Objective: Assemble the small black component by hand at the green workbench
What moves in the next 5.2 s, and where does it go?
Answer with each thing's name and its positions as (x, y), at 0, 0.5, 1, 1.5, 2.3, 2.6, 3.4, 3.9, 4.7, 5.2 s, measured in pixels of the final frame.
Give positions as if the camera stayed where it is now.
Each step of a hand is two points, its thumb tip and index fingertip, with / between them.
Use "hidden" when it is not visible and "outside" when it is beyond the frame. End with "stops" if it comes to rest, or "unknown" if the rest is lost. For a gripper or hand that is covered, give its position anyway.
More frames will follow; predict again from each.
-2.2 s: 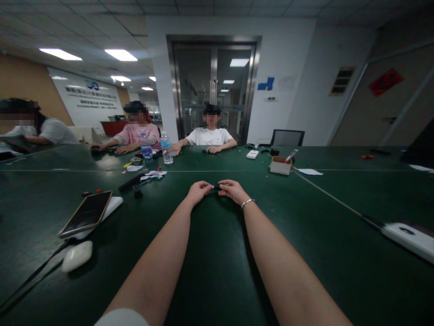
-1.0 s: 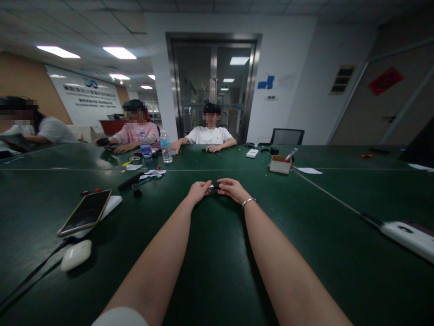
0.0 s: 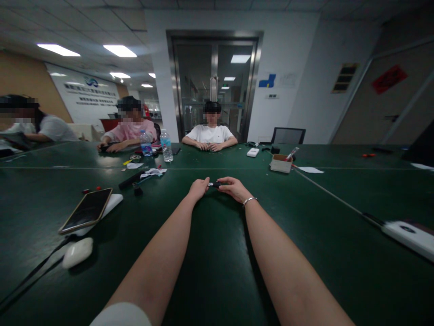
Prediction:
left hand: (210, 177)/(208, 190) (212, 179)/(211, 187) (214, 183)/(212, 182) (212, 180)/(212, 182) (212, 181)/(213, 182) (212, 181)/(213, 182) (211, 181)/(213, 182) (210, 181)/(213, 183) (212, 183)/(214, 182) (214, 185)/(213, 180)

